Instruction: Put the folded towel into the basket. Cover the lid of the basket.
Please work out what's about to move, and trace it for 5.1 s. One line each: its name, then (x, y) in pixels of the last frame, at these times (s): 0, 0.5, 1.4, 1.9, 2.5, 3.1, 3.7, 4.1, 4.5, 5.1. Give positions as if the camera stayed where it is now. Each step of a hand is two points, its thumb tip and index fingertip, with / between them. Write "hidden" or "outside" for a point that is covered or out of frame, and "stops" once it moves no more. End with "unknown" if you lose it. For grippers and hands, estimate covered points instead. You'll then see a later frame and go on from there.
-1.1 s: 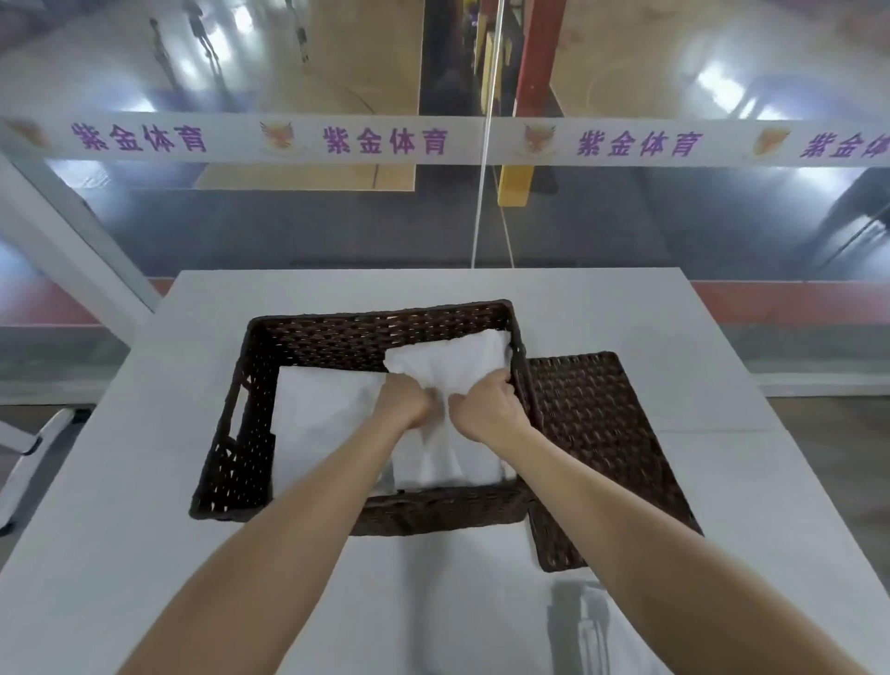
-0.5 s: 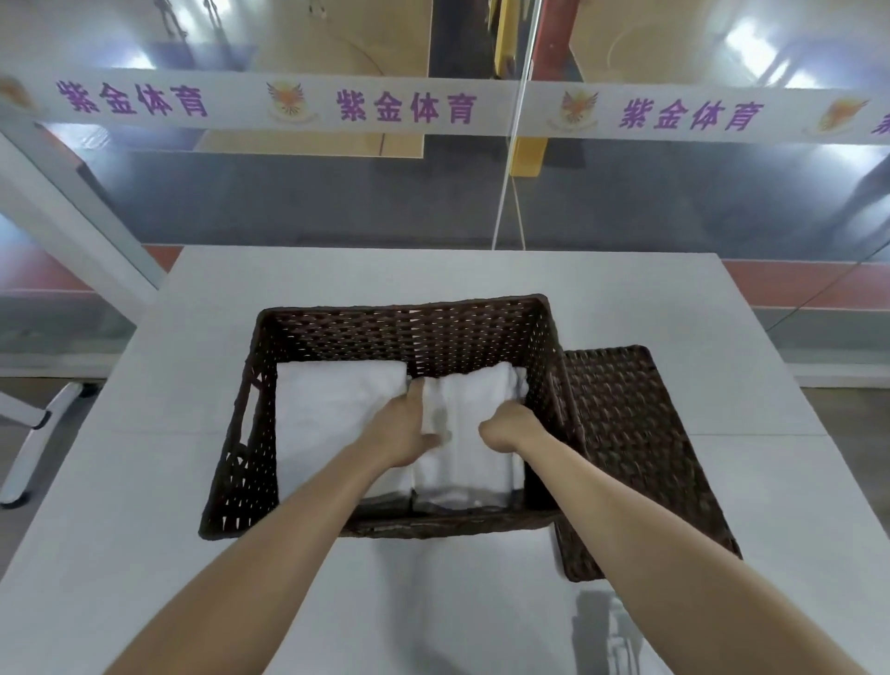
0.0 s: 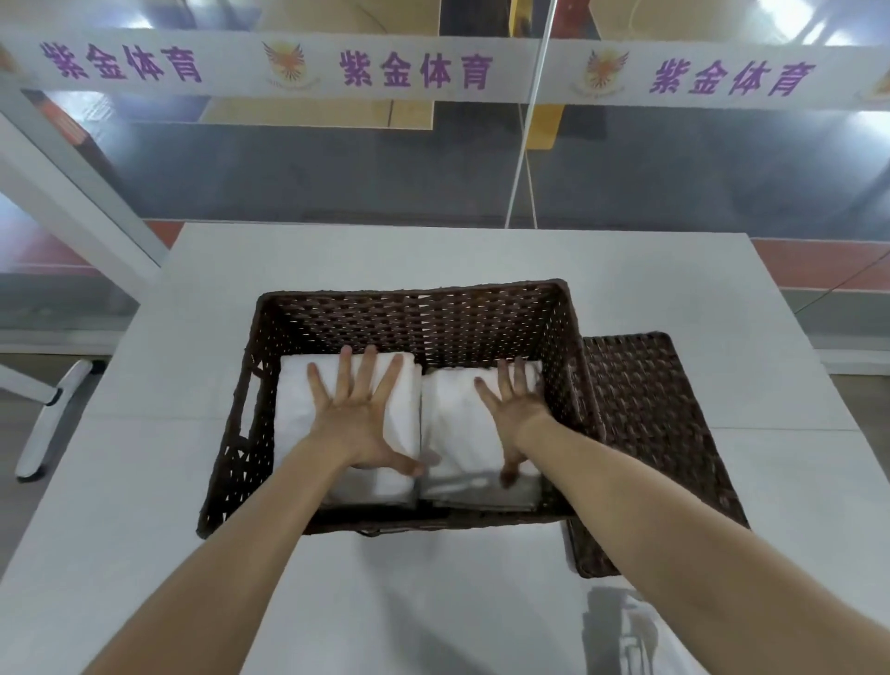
folded white towel: (478, 436) (483, 434) (512, 438) (512, 438) (512, 438) hidden hidden hidden hidden hidden
folded white towel: (656, 646) (656, 646) (656, 646) outside outside (489, 391) (481, 412) (499, 418) stops
brown woven basket lid: (651, 438) (651, 438) (651, 438) (651, 438) (651, 438) (651, 438) (651, 438) (651, 438) (617, 442) (780, 402)
left hand: (427, 467)/(391, 351) (428, 468)/(398, 354) (699, 623)/(650, 605) outside/(661, 605) outside/(695, 608) (508, 332)/(491, 316) (497, 474)/(513, 383) (526, 392)/(523, 368) (666, 445)/(655, 425) (726, 371)/(680, 380)
right hand: (504, 478)/(485, 372) (490, 474)/(469, 368) outside/(781, 634) outside outside (530, 447)/(547, 428) (546, 409)/(536, 392) (681, 479)/(687, 479) (675, 519)/(733, 513) outside

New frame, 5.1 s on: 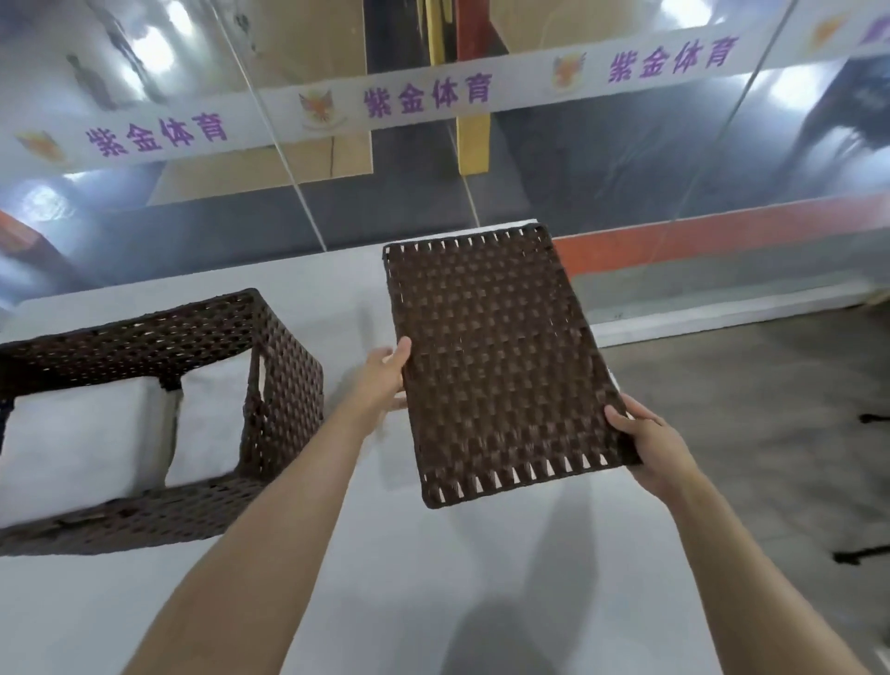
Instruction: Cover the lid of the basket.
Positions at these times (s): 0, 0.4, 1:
brown woven basket lid: (503, 359) (428, 267) (103, 359)
left hand: (410, 340)/(404, 356) (350, 305)/(353, 281) outside
right hand: (604, 413)/(594, 394) (477, 387)/(480, 373) (221, 362)/(242, 352)

